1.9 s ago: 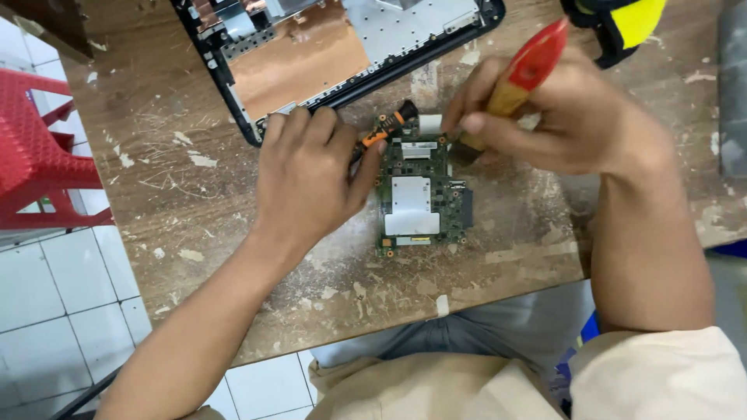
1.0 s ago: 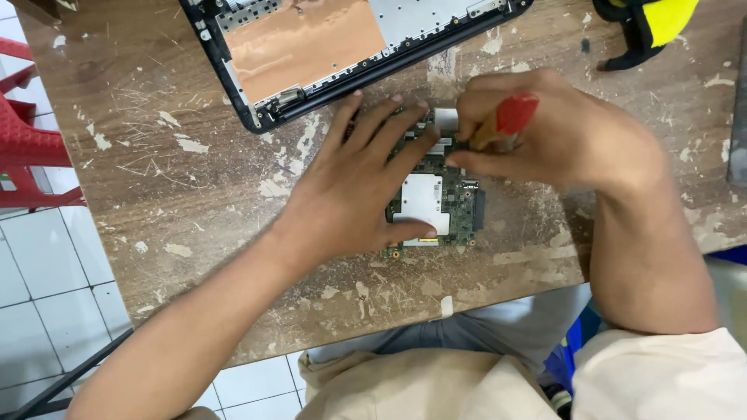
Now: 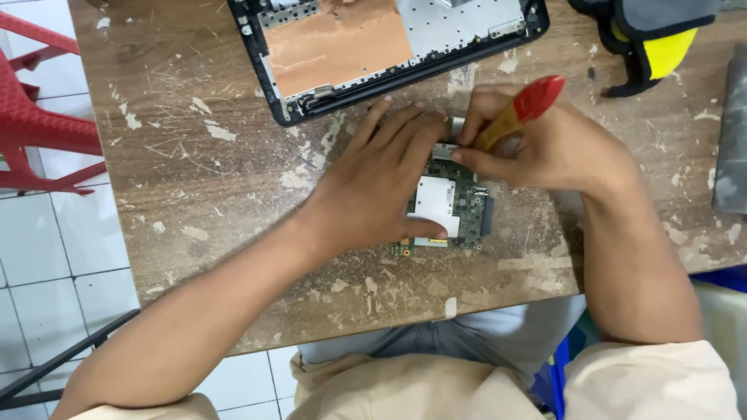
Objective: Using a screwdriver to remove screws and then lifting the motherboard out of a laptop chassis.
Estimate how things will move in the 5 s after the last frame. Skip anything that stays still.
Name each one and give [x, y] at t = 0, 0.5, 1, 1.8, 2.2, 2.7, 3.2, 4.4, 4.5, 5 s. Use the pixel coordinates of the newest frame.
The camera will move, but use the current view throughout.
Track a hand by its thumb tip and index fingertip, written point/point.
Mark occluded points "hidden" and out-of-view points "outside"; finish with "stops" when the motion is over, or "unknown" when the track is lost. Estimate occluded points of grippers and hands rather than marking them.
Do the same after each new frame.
wooden brush with red-tipped handle: [509, 118] [476, 129] [487, 121] [459, 125] [480, 107] [468, 127] [486, 102] [494, 78] [496, 81] [555, 80]
left hand: [446, 243]/[442, 131] [447, 245]/[444, 107] [450, 250]/[439, 90] [425, 230]/[422, 72] [425, 230]/[423, 75] [426, 232]/[426, 80] [426, 234]/[425, 83] [425, 233]/[420, 76] [426, 232]/[418, 76] [423, 232]/[430, 104]
right hand: [458, 151]/[474, 142] [448, 159]/[445, 148] [443, 148]/[442, 135] [405, 154]/[421, 150] [409, 146]/[443, 133] [416, 166]/[444, 144] [428, 134]/[460, 125] [438, 123]/[449, 101] [436, 121]/[443, 106] [492, 125]/[497, 112]

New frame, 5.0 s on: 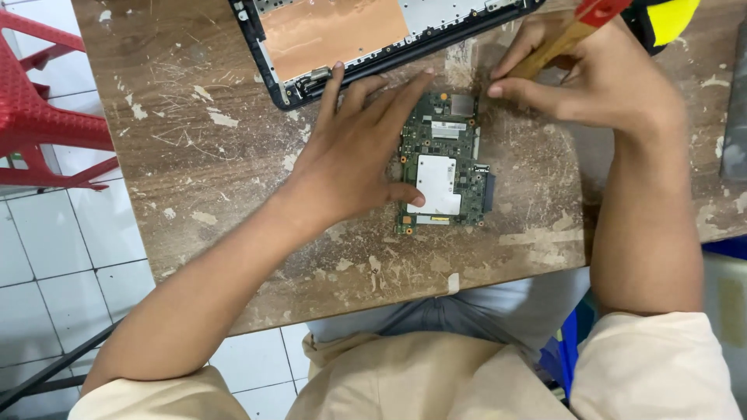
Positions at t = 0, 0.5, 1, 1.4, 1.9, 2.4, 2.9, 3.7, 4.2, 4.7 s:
wooden brush with red-tipped handle: [553, 49] [524, 83] [486, 92] [479, 92] [507, 80] [479, 126] [487, 126] [517, 157] stops
left hand: [424, 209]/[428, 80] [426, 205]/[430, 99] [427, 208]/[429, 86] [426, 209]/[426, 79] stops
right hand: [491, 98]/[496, 85] [481, 125]/[481, 109] [451, 125]/[453, 113] [439, 127]/[444, 118] [457, 123]/[459, 110] [449, 168]/[448, 162] [455, 165]/[459, 160] [486, 186]/[483, 192] [494, 180]/[483, 188] [479, 185]/[472, 191]

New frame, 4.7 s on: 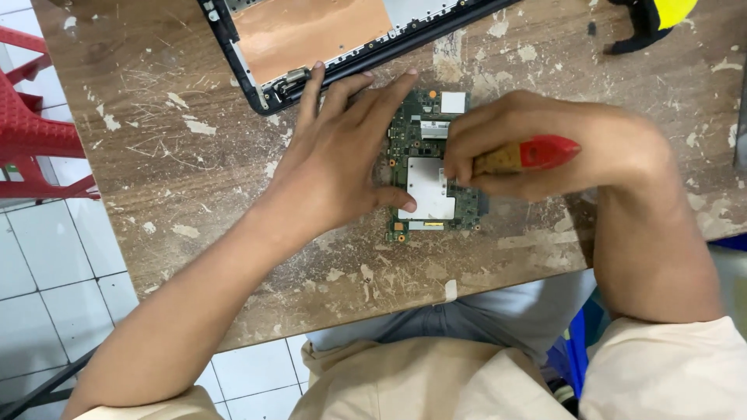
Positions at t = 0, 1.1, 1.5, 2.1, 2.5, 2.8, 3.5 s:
wooden brush with red-tipped handle: [509, 157] [417, 139] [478, 116] [462, 116] [457, 106] [487, 112] [517, 123]
right hand: [470, 189]/[463, 196] [383, 161]/[396, 156] [446, 163]/[466, 155] [421, 154]/[429, 141] [421, 139]/[435, 127] [454, 161]/[465, 151] [471, 164]/[468, 150]

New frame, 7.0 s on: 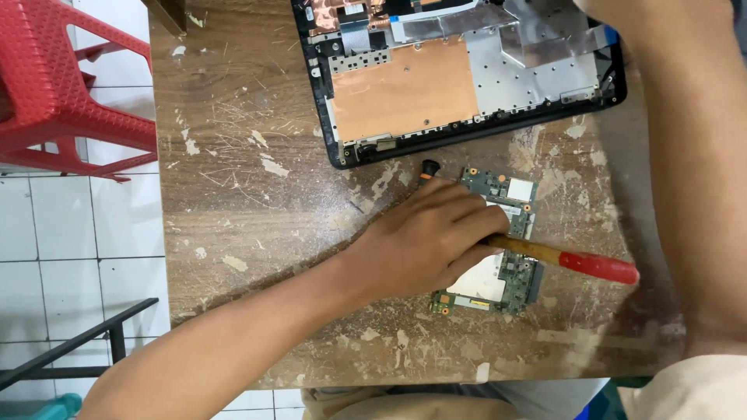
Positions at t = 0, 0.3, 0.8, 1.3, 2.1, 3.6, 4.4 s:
wooden brush with red-tipped handle: [549, 254] [560, 232] [572, 233] [529, 214] [562, 193] [585, 181] [587, 194]
green laptop motherboard: [490, 243] [490, 247] [494, 256] [494, 256] [499, 260] stops
left hand: [503, 248]/[500, 236] [500, 255]/[501, 231] [481, 282]/[520, 188] [475, 290]/[497, 185] [474, 294]/[502, 157] [473, 292]/[501, 165] [476, 296]/[500, 174]

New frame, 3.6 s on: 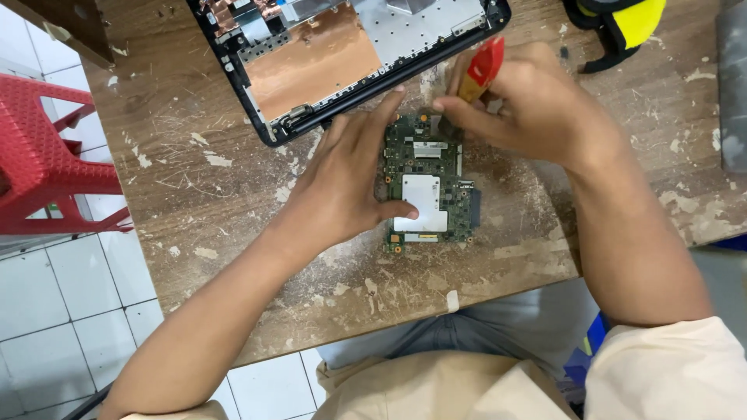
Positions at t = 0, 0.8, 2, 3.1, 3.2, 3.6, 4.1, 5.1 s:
wooden brush with red-tipped handle: [470, 87] [469, 97] [442, 109] [452, 140] [441, 148] [442, 150] [491, 135] [478, 155]
right hand: [434, 111]/[462, 111] [433, 113]/[449, 114] [403, 121]/[421, 129] [428, 166]/[439, 165] [419, 174]/[425, 167] [419, 176]/[422, 170] [461, 167]/[463, 163] [440, 171]/[496, 161]

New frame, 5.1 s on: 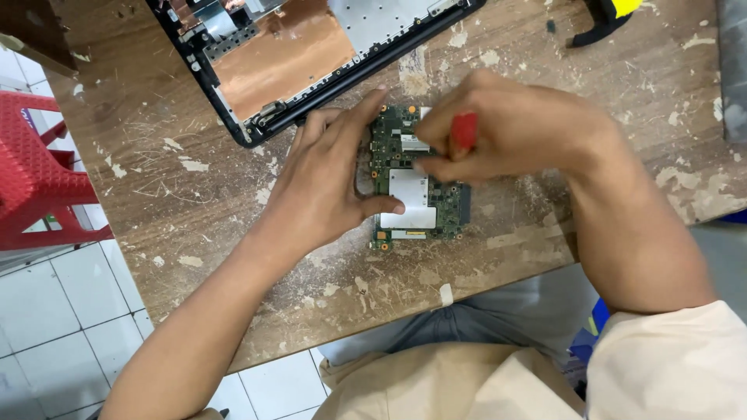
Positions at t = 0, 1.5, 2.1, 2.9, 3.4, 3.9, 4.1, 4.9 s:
wooden brush with red-tipped handle: [460, 142] [497, 66] [500, 81] [480, 92] [483, 100] [484, 110] [488, 96] [471, 92]
green laptop motherboard: [416, 177] [424, 178] [418, 199] [411, 204] [407, 204] stops
left hand: [400, 218]/[381, 92] [438, 187]/[462, 164] [431, 191]/[427, 153] [428, 198]/[407, 153] [431, 202]/[403, 148] [431, 201]/[404, 149] [431, 202]/[411, 153] [425, 208]/[394, 151]
right hand: [421, 162]/[479, 148] [458, 105]/[488, 100] [459, 144]/[474, 139] [451, 147]/[473, 134] [451, 152]/[478, 140] [448, 154]/[478, 141] [451, 127]/[485, 115] [435, 142]/[460, 128]

